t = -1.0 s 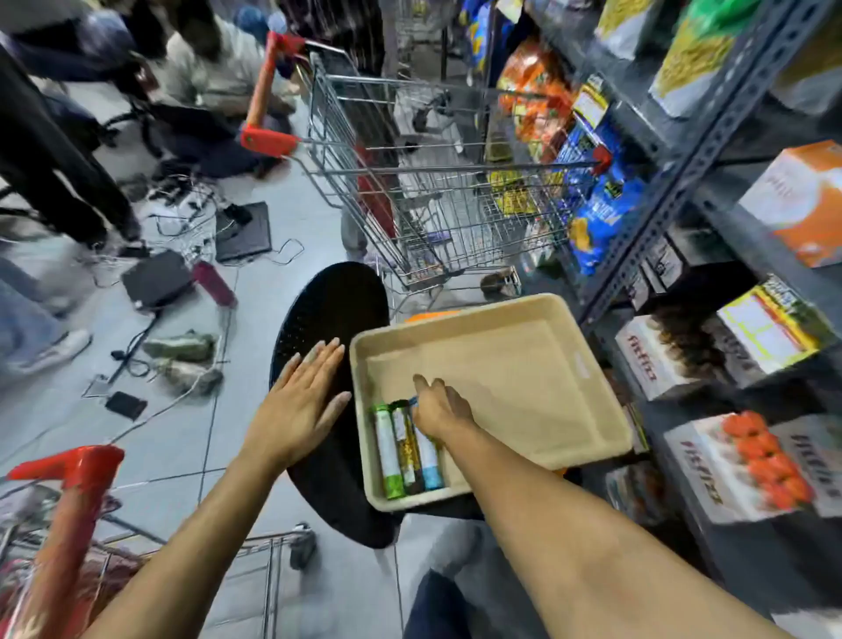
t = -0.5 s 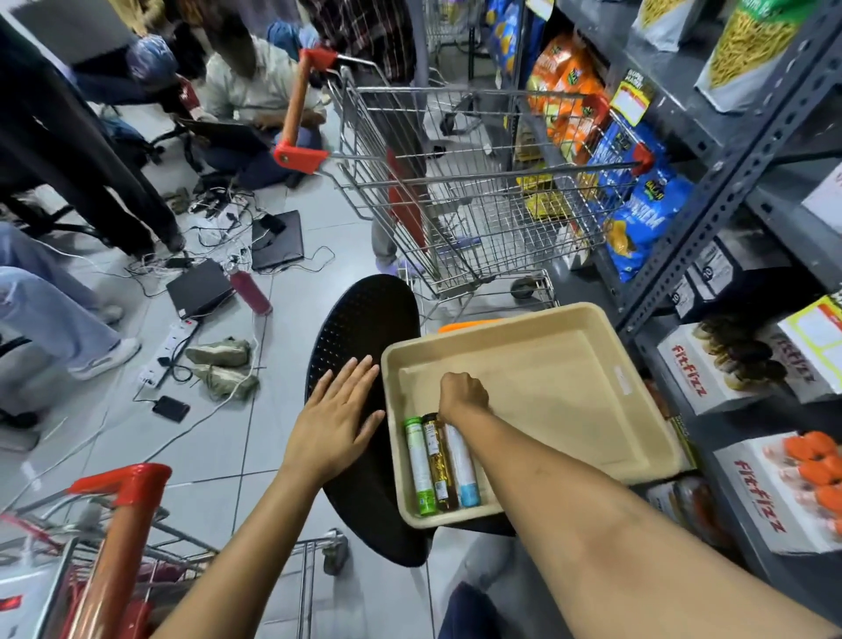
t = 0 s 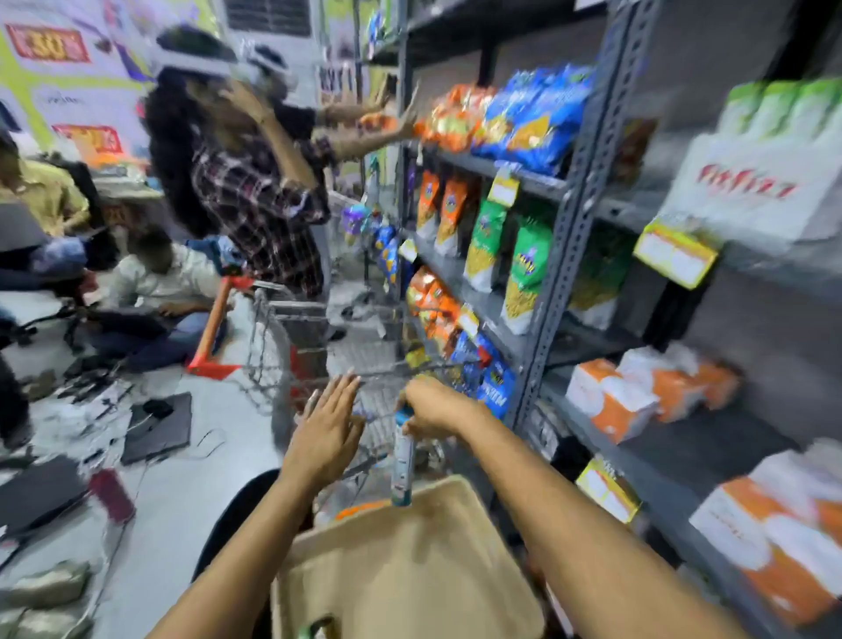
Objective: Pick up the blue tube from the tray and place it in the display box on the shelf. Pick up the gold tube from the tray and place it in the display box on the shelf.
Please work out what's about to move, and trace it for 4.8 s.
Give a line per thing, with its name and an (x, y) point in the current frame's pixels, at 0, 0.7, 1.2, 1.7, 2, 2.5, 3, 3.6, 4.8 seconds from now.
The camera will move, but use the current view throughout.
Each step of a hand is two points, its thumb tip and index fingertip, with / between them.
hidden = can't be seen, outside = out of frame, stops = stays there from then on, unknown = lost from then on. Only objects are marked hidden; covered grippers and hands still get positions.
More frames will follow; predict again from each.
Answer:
blue and white tube: (403, 458) outside hidden hidden hidden hidden hidden hidden hidden
gold tube: (324, 630) (324, 630) (324, 630) (324, 630) (324, 630) (324, 630) (324, 630) (324, 630) (457, 428)
left hand: (360, 417)/(355, 383) outside unknown
right hand: (404, 433)/(409, 423) outside unknown

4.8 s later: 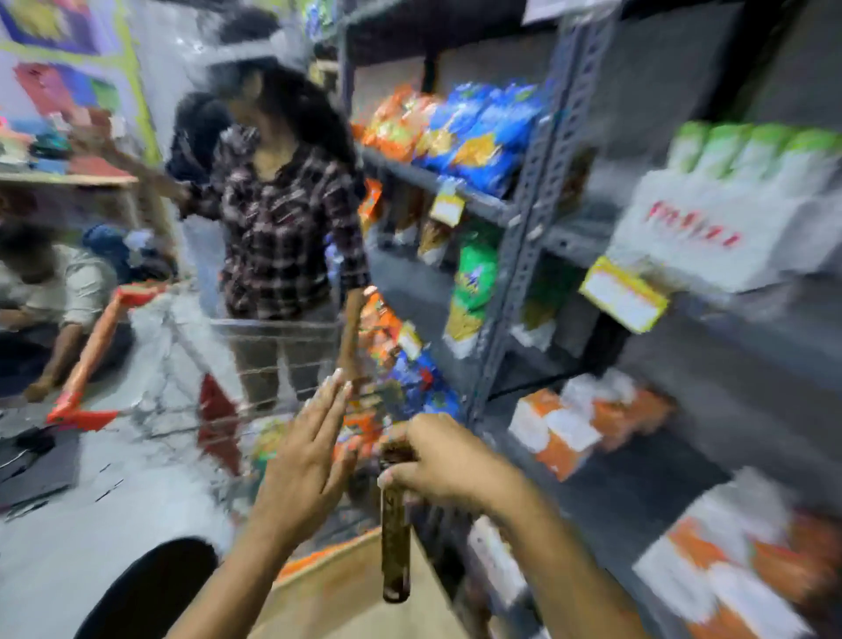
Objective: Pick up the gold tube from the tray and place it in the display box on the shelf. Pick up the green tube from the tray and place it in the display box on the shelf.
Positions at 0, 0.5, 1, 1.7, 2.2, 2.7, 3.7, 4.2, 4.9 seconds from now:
gold tube: (395, 524) outside outside outside outside stops
left hand: (360, 437)/(353, 387) outside outside outside (770, 353)/(737, 307) outside/(203, 616) outside (307, 546)/(304, 492) outside/(840, 258)
right hand: (381, 476)/(380, 481) outside outside outside outside (328, 578)/(330, 568) outside (307, 543)/(303, 511) outside

